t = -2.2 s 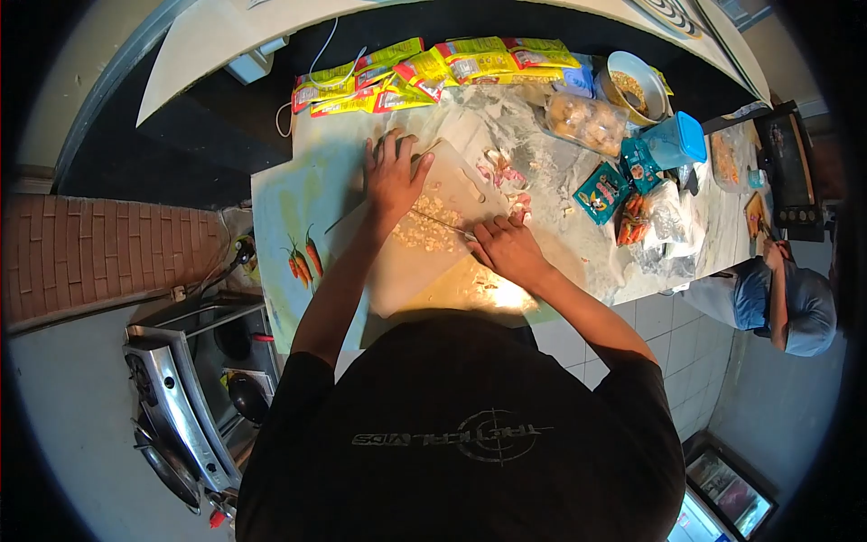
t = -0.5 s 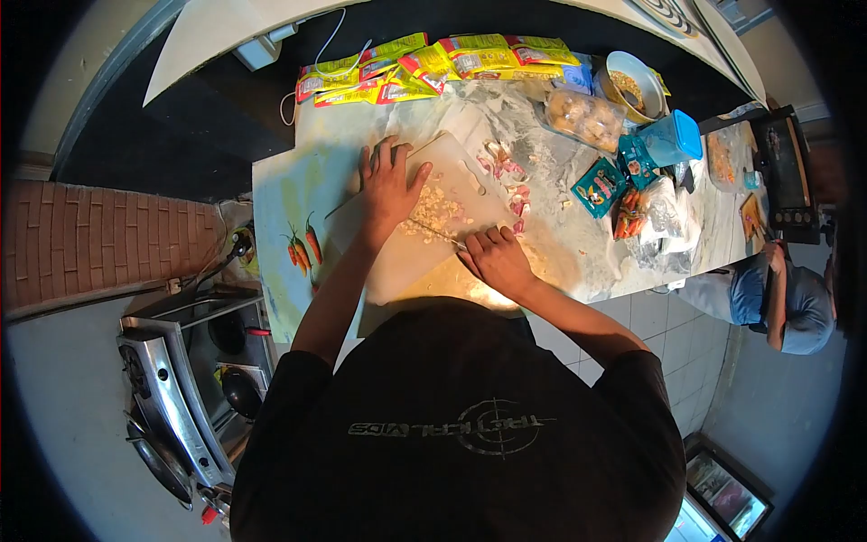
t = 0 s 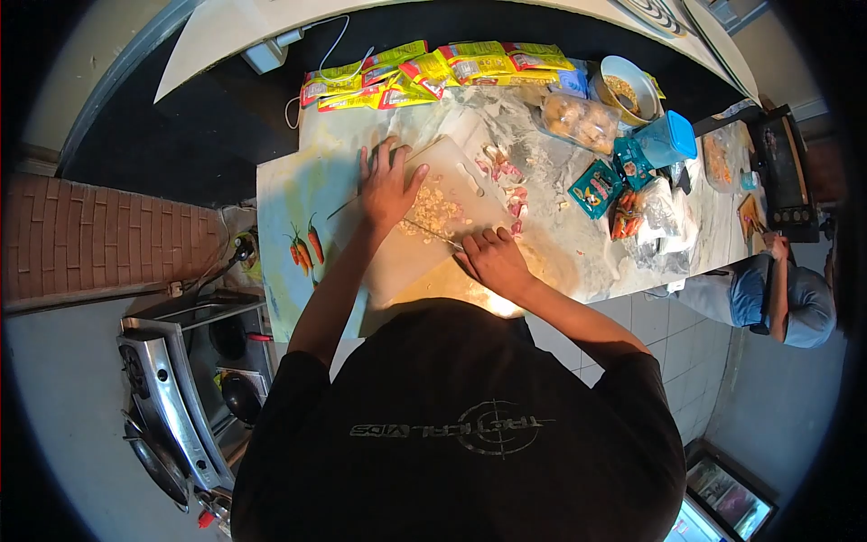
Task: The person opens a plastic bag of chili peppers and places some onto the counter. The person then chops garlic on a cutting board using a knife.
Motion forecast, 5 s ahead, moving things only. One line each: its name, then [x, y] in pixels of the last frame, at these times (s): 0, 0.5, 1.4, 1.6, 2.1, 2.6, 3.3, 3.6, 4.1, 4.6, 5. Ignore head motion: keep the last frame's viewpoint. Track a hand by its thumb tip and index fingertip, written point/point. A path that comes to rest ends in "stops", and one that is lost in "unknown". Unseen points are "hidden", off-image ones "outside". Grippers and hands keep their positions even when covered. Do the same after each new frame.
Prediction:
kitchen knife: [436, 237] [439, 231] [447, 210] [447, 208] [444, 198] [443, 203] [438, 189] [438, 185] [436, 187] [438, 199] [437, 215]
left hand: [423, 165]/[408, 145] [421, 163]/[405, 146] [421, 160]/[404, 146] [418, 158]/[402, 147] [402, 149]/[393, 141] [402, 157]/[386, 146] [391, 151]/[382, 141] [385, 152]/[376, 143] [390, 146]/[379, 136] [395, 145]/[384, 131] [399, 154]/[392, 138]
right hand: [461, 254]/[470, 243] [462, 247]/[472, 235] [476, 217]/[484, 207] [479, 216]/[485, 203] [482, 198]/[483, 184] [478, 206]/[486, 198] [471, 190]/[474, 176] [472, 177]/[472, 165] [469, 188]/[470, 175] [471, 208]/[480, 197] [464, 234]/[476, 220]

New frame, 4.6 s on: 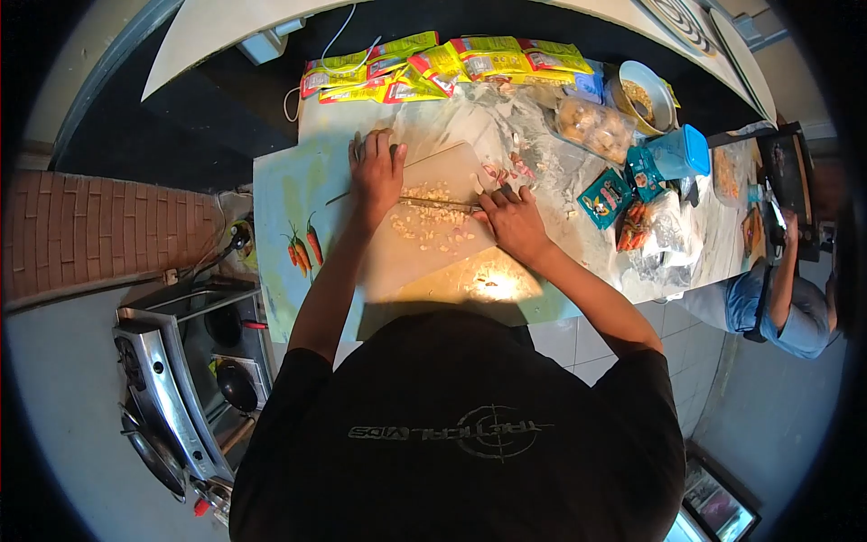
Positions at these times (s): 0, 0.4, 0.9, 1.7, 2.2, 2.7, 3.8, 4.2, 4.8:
kitchen knife: [444, 203] [442, 220] [441, 237] [452, 235] [452, 231] [465, 220] [455, 226] [435, 244] [440, 238]
left hand: [401, 144]/[390, 128] [405, 154]/[397, 137] [429, 159]/[420, 138] [353, 160]/[347, 147] [378, 177]/[364, 162] [474, 132]/[467, 116] [453, 146]/[446, 125] [411, 162]/[405, 145] [414, 158]/[409, 141]
right hand: [478, 214]/[488, 202] [469, 241]/[482, 226] [464, 258]/[476, 246] [493, 258]/[495, 265] [481, 270]/[482, 273] [488, 257]/[496, 264] [488, 257]/[495, 256] [468, 264]/[473, 259] [471, 258]/[481, 253]

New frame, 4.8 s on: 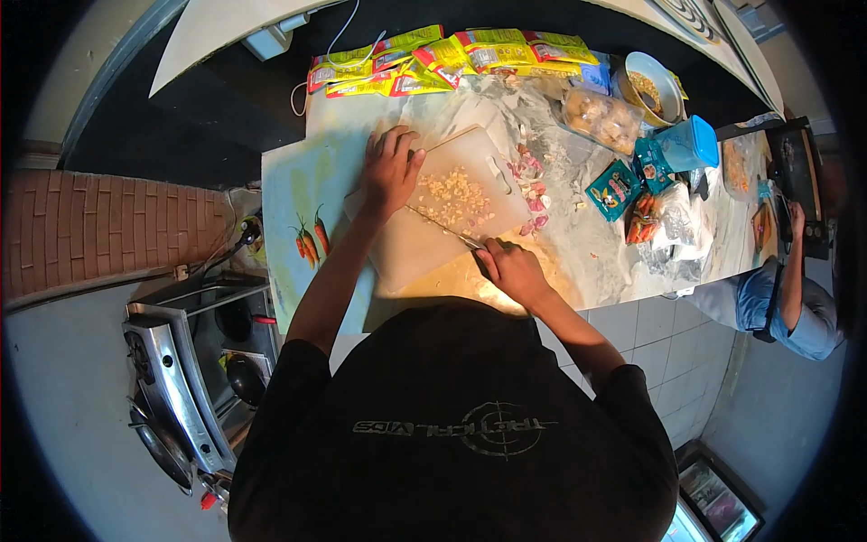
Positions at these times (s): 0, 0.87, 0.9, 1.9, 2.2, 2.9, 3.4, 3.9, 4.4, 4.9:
kitchen knife: [447, 229] [465, 216] [465, 215] [474, 193] [475, 200] [477, 211] [471, 218] [465, 220] [467, 212] [469, 200]
left hand: [420, 150]/[415, 133] [441, 143]/[432, 125] [441, 144]/[431, 125] [450, 127]/[442, 109] [452, 135]/[443, 116] [463, 147]/[451, 124] [457, 149]/[444, 126] [453, 150]/[437, 128] unknown
right hand: [479, 249]/[488, 245] [496, 230]/[507, 227] [496, 230]/[507, 227] [510, 207]/[516, 208] [510, 214]/[518, 215] [511, 227]/[522, 231] [505, 233]/[515, 237] [498, 236]/[508, 239] [499, 229]/[511, 232] [504, 204]/[517, 209]

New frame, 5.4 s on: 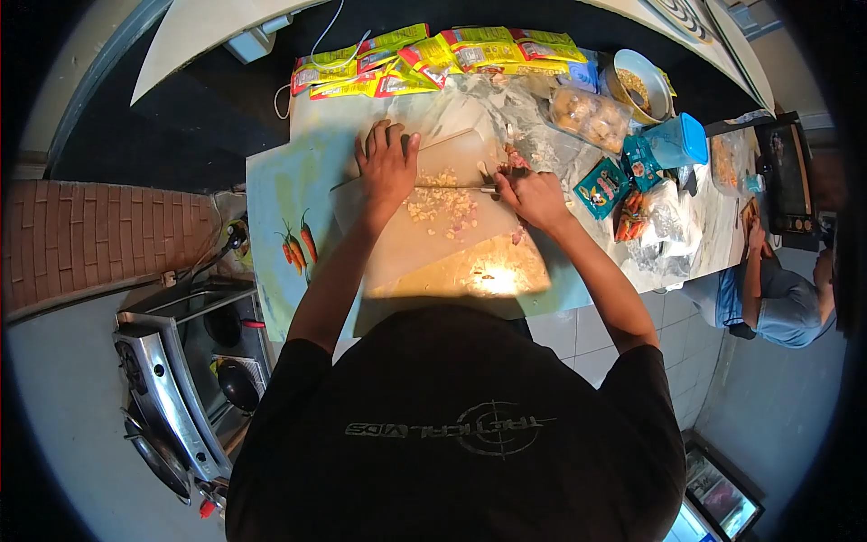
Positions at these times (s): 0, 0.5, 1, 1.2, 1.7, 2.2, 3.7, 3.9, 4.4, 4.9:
kitchen knife: [458, 187] [457, 172] [456, 182] [455, 185] [454, 203] [446, 221] [454, 233] [456, 235] [471, 243] [474, 241]
left hand: [415, 134]/[401, 125] [404, 135]/[393, 129] [401, 131]/[393, 126] [399, 131]/[393, 124] [407, 132]/[402, 121] [413, 140]/[411, 127] [471, 246]/[425, 186] [464, 236]/[424, 179] [451, 204]/[418, 160] [427, 178]/[401, 147]
right hand: [497, 175]/[519, 191] [495, 145]/[520, 166] [497, 165]/[515, 183] [499, 169]/[517, 191] [495, 199]/[511, 224] [470, 240]/[488, 233] [489, 267]/[477, 290] [491, 271]/[480, 293] [504, 274]/[493, 295] [509, 277]/[500, 298]

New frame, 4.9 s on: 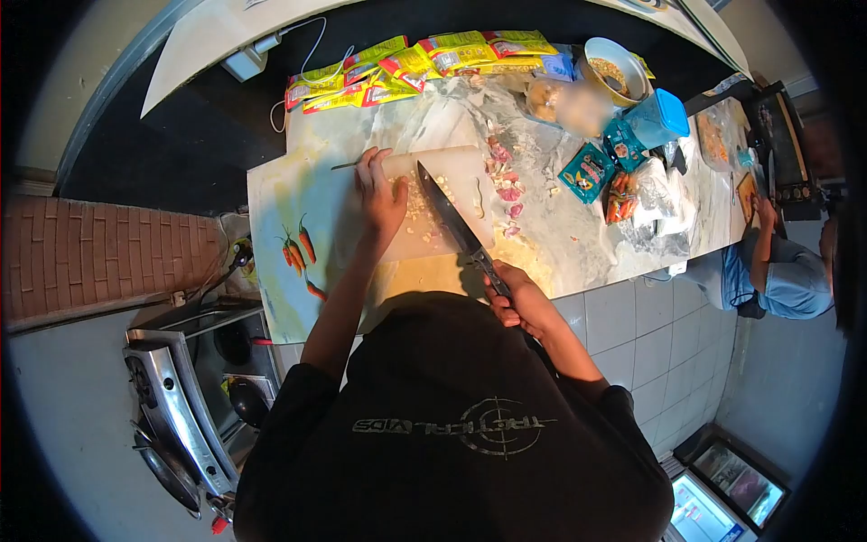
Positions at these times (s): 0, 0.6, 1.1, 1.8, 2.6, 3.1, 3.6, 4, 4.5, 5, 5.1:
kitchen knife: [458, 226] [467, 220] [467, 231] [466, 233] [482, 243] [490, 226] [484, 230] [475, 232] [443, 233] [424, 241] [426, 231]
pile of chopped garlic: [419, 203] [419, 203] [441, 205] [432, 192] [425, 197] [417, 203] stops
left hand: [413, 175]/[386, 147] [399, 176]/[374, 153] [480, 237]/[441, 173] [457, 210]/[416, 159] [421, 186]/[392, 155] [407, 192]/[400, 189] [398, 181]/[400, 186] [400, 197]/[393, 193] [366, 208]/[360, 198] [375, 222]/[358, 203] [378, 221]/[361, 202]
right hand: [495, 258]/[488, 280] [492, 266]/[497, 269] [489, 271]/[502, 264] [493, 270]/[505, 262] [520, 289]/[531, 279] [535, 277]/[543, 275] [526, 276]/[526, 282] [515, 272]/[515, 282] [493, 275]/[487, 287] [460, 272]/[464, 268] [461, 267]/[465, 265]

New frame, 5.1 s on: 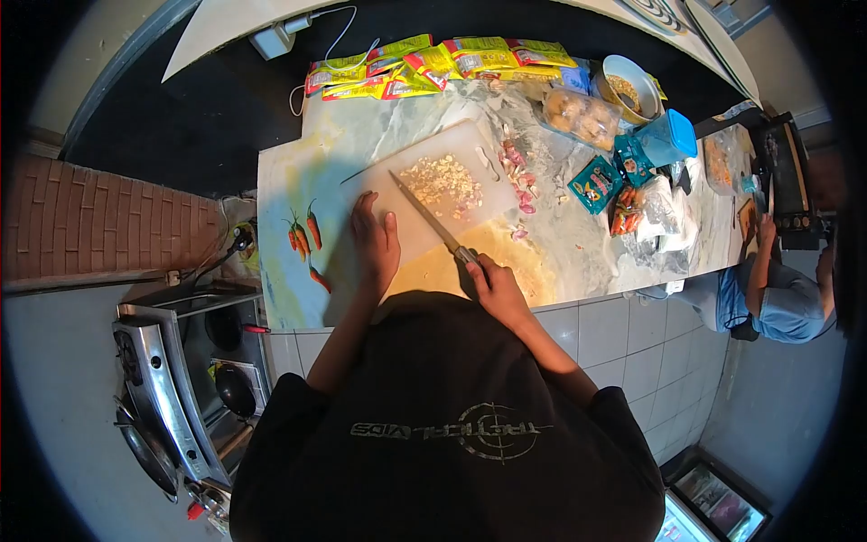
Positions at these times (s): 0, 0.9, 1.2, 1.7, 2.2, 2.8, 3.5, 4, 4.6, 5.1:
kitchen knife: [436, 226] [463, 242] [460, 232] [478, 208] [478, 206] [478, 181] [456, 151] [461, 153] [463, 168] [484, 221]
left hand: [389, 212]/[374, 192] [372, 191]/[360, 166] [369, 189]/[358, 165] [374, 201]/[357, 179] [386, 213]/[367, 191] [380, 207]/[364, 184] [374, 202]/[363, 175] stops
right hand: [468, 264]/[471, 263] [511, 265]/[512, 267] [513, 251]/[515, 250] [523, 246]/[523, 244] [498, 250]/[503, 254] [503, 215]/[507, 220] [505, 157]/[507, 147] [510, 157]/[510, 145] [511, 162]/[512, 153] [539, 216]/[535, 209]

